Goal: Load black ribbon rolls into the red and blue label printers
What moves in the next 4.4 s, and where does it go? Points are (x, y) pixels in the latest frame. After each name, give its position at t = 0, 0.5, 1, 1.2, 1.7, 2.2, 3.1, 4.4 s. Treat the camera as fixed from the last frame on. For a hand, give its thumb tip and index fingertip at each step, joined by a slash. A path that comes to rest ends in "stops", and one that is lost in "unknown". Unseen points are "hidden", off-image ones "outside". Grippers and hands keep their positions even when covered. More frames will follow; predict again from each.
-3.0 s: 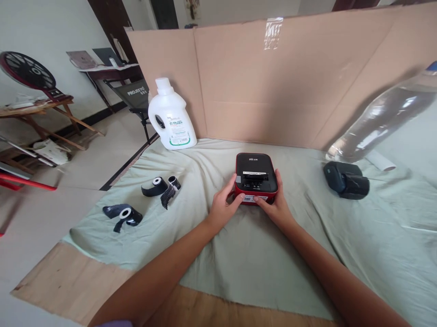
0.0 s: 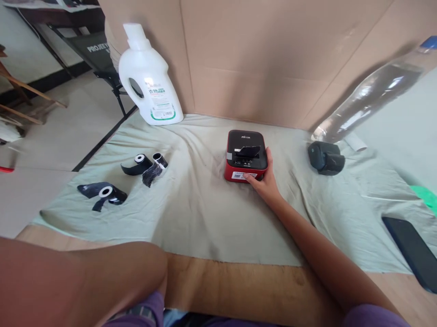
right hand: (245, 174)/(269, 146) (245, 174)/(269, 146) (245, 175)/(269, 147) (245, 174)/(268, 146) (245, 174)/(268, 146) (245, 174)/(272, 146) (243, 151)/(242, 154) (162, 140)/(161, 135)

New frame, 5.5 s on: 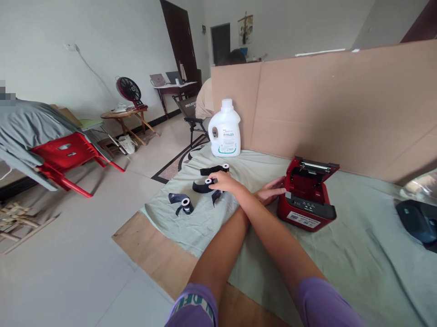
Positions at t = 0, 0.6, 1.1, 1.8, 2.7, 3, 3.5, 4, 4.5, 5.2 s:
red and black label printer: hidden (308, 200) (309, 203) (308, 201) (307, 209) (305, 205) (318, 206) (315, 207) (306, 203) (307, 202)
black ribbon roll with white core: (208, 184) (212, 171) (247, 171) (210, 183) stops
thin black ribbon roll: (217, 194) (217, 194) (217, 194) (217, 194) (307, 180) (318, 193) (318, 201) (322, 207) hidden hidden
black ribbon roll with long tail: (224, 169) (224, 169) (224, 169) (224, 169) (224, 169) (224, 169) (224, 169) (224, 169) (224, 169) (233, 164)
right hand: (212, 187)/(208, 184) (213, 178)/(213, 174) (243, 177)/(242, 171) (216, 181)/(215, 174) (305, 180)/(299, 170) (324, 192)/(320, 190) (311, 192)/(306, 191) (344, 174)/(335, 179) (330, 198)/(330, 183) (331, 199)/(328, 184)

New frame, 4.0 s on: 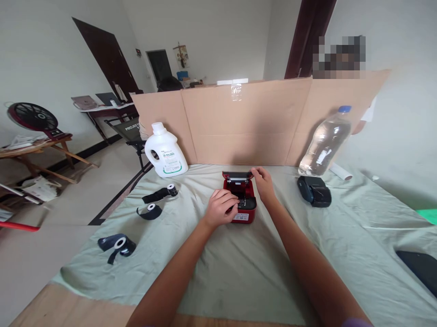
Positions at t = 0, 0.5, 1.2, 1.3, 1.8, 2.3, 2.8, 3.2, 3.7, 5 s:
red and black label printer: (241, 202) (239, 201) (239, 199) (239, 200) (238, 199) (239, 200) (239, 199) (239, 199) (239, 200) (171, 179)
black ribbon roll with long tail: (171, 190) (171, 190) (169, 183) (168, 198) (159, 223) (151, 227) stops
left hand: (236, 205)/(240, 205) (214, 187)/(216, 186) (172, 184)/(170, 175) (170, 198)/(170, 188) (161, 224)/(161, 213) (153, 225)/(149, 218) (217, 195)/(218, 187) (226, 191)/(232, 182) (226, 195)/(226, 179) (160, 178)/(162, 172)
right hand: (253, 170)/(250, 175) (252, 191)/(252, 179) (252, 191)/(251, 180) (252, 192)/(251, 180) (252, 192)/(251, 180) (252, 191)/(251, 180) (252, 191)/(251, 180) (255, 191)/(251, 180) (252, 193)/(254, 179) (164, 185)/(177, 165)

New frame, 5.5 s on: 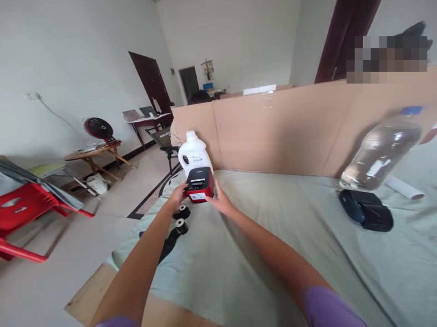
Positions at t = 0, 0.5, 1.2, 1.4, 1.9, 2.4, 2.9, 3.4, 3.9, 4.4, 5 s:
dark blue label printer: (366, 210) (366, 210) (362, 206) (359, 207) (269, 239) (273, 248) (273, 244) (273, 243) (275, 248) (274, 240) (274, 243)
right hand: (207, 199)/(216, 181) (202, 198)/(208, 181) (351, 206)/(381, 195) (341, 204)/(368, 190) (259, 240)/(270, 224) (271, 238)/(280, 224) (292, 247)/(283, 231) (293, 249)/(283, 230) (296, 248)/(284, 226) unknown

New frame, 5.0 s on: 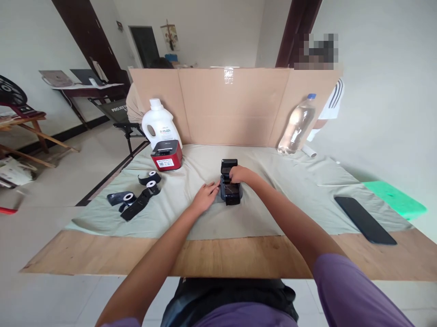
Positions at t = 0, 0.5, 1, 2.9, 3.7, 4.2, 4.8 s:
black ribbon roll with long tail: (153, 188) (153, 188) (153, 188) (222, 179) (231, 184) (232, 188) hidden
glossy black ribbon roll: (231, 182) (213, 165) (174, 168) (170, 180) stops
left hand: (217, 188)/(222, 182) (216, 186)/(221, 182) (216, 190)/(221, 184) (216, 190)/(219, 182) (227, 200)/(231, 185) (227, 198)/(233, 196) (226, 199)/(232, 197)
right hand: (231, 184)/(228, 182) (213, 164)/(219, 168) (172, 173)/(177, 176) (228, 176)/(222, 174) (231, 177)/(227, 177) (234, 166)/(230, 161) (230, 180)/(227, 173)

